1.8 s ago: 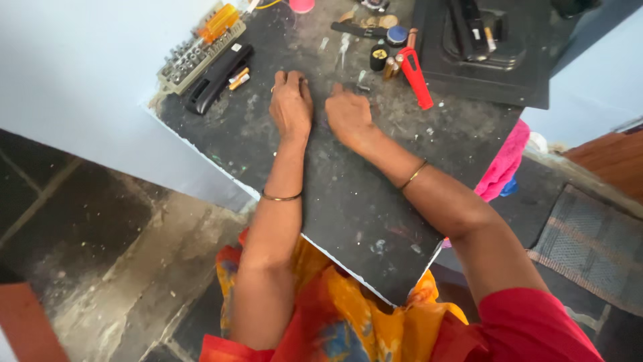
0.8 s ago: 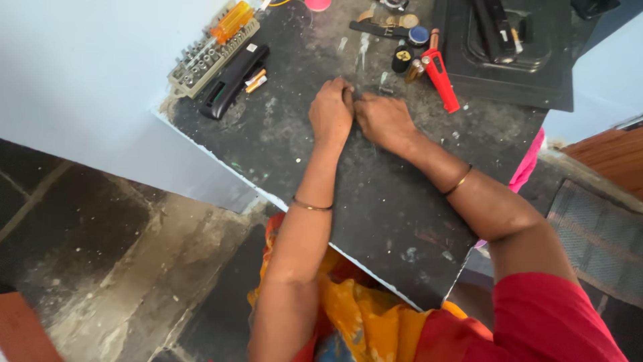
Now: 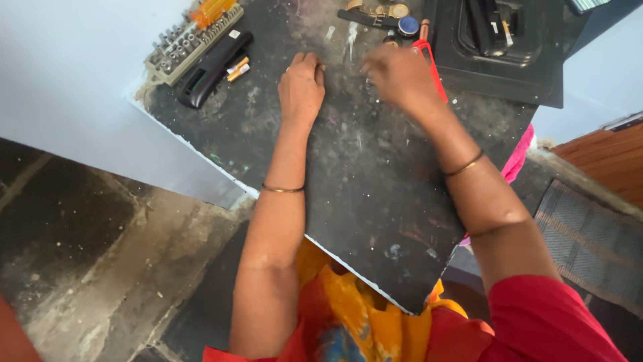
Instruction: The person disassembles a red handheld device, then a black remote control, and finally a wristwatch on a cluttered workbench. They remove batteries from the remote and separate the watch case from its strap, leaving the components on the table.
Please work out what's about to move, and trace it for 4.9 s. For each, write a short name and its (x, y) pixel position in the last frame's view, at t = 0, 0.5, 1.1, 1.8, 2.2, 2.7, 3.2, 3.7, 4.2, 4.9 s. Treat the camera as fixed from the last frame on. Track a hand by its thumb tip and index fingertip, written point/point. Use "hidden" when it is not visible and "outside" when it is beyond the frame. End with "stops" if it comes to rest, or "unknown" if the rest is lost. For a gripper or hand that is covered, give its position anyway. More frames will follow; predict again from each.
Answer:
wristwatch with black strap and blue dial: (408, 25) (408, 25) (407, 24) (395, 2) (357, 34) (348, 107) (349, 105) (346, 110) (345, 111) (342, 108)
left hand: (319, 67)/(319, 65) (322, 70)/(322, 70) (321, 72)/(322, 70) (321, 72)/(322, 70) (314, 66)/(314, 64) (326, 68)/(322, 65) (339, 79)/(335, 78) (334, 102)/(338, 94) (332, 125)/(340, 100) (328, 113)/(340, 87)
right hand: (369, 70)/(367, 65) (415, 23)/(423, 3) (405, 33)/(414, 17) (395, 19)/(407, 1) (359, 46)/(360, 10) (347, 122)/(346, 83) (349, 120)/(348, 86) (347, 125)/(351, 104) (344, 126)/(351, 107) (343, 122)/(352, 108)

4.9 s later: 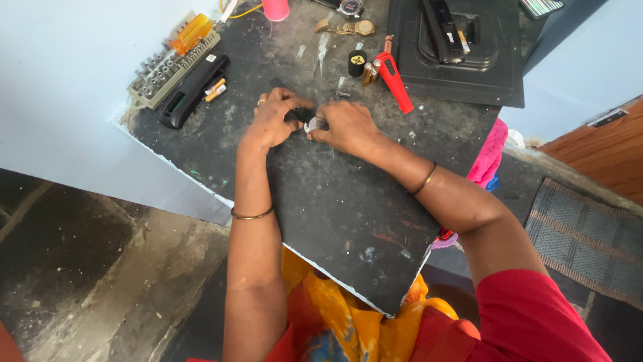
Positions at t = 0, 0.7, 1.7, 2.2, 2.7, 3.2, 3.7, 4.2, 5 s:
wristwatch with black strap and blue dial: (313, 125) (308, 123) (309, 123) (306, 123) (304, 124) (306, 124) (307, 124) (305, 123) (304, 107)
round silver watch case back: (316, 125) (320, 118) (331, 126) (329, 127) (327, 129) stops
left hand: (301, 130)/(310, 106) (295, 126)/(306, 107) (295, 124)/(303, 104) (290, 118)/(301, 104) (289, 118)/(302, 102) (295, 117)/(299, 85) (298, 115)/(292, 70) (287, 103)/(294, 92) (292, 85)/(300, 95)
right hand: (312, 138)/(321, 124) (316, 130)/(313, 109) (326, 142)/(329, 119) (326, 143)/(328, 120) (325, 143)/(327, 121) (312, 126)/(313, 105) (313, 121)/(313, 95) (308, 119)/(308, 110) (323, 85)/(326, 87)

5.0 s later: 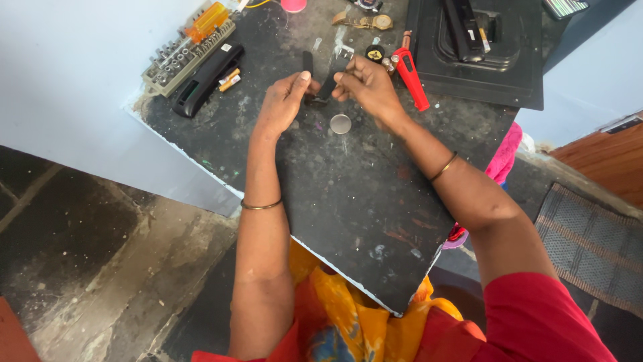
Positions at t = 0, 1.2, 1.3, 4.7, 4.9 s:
wristwatch with black strap and blue dial: (318, 98) (317, 97) (314, 98) (315, 113) (315, 113)
right hand: (338, 75)/(341, 78) (329, 88)/(331, 86) (325, 100)/(329, 97) unknown

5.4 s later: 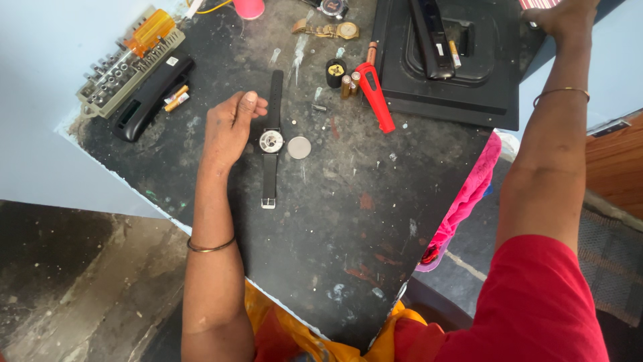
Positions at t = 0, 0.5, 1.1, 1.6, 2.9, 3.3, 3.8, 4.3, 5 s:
wristwatch with black strap and blue dial: (271, 141) (271, 141) (271, 141) (271, 141) (260, 125) (257, 128) stops
left hand: (253, 91)/(262, 103) (251, 91)/(260, 102) (255, 94)/(263, 103) (260, 100)/(256, 111) (255, 103)/(246, 91) (252, 106)/(253, 94) (250, 106)/(256, 98) (251, 109)/(255, 99) (250, 113)/(254, 97)
right hand: (524, 11)/outside (525, 14)/outside (530, 20)/outside outside (270, 117)/(269, 96) (268, 114)/(265, 94) (292, 119)/(288, 118) (289, 121)/(290, 115) (286, 121)/(295, 114)

